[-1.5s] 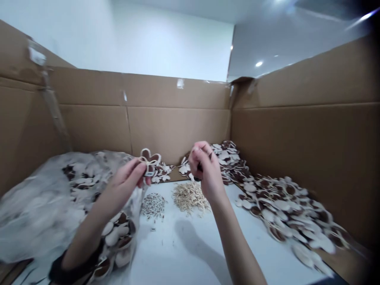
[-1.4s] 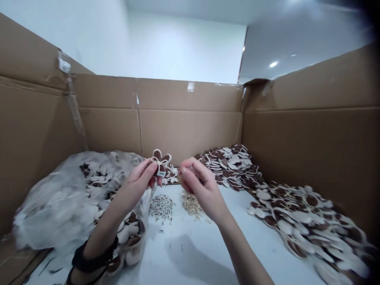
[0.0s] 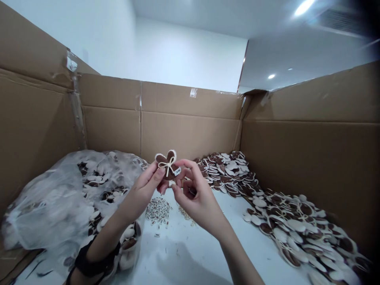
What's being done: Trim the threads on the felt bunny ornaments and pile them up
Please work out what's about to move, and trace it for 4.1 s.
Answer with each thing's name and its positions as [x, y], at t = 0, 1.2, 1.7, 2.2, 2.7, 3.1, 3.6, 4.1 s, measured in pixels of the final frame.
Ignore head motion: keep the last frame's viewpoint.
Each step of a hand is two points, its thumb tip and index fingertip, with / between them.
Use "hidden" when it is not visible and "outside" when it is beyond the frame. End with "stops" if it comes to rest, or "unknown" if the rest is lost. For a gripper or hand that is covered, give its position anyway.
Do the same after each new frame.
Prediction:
brown and white felt bunny ornament with bow: [167, 168] [168, 171] [162, 179] [163, 183] [161, 192] [160, 189] [159, 180] [164, 182]
black thread snips: [193, 192] [193, 188] [190, 204] [189, 226] [190, 251] [185, 255] [186, 233] [195, 209]
left hand: [166, 167]/[171, 175] [165, 171]/[170, 179] [175, 180]/[172, 183] [175, 182]/[168, 190] [173, 185]/[166, 199] [172, 184]/[169, 200] [171, 175]/[168, 194] [169, 179]/[173, 185]
right hand: [174, 187]/[174, 169] [179, 178]/[183, 188] [188, 196]/[180, 200] [180, 197]/[177, 204] [179, 210]/[172, 218] [175, 214]/[166, 218] [174, 205]/[169, 211] [176, 197]/[177, 191]

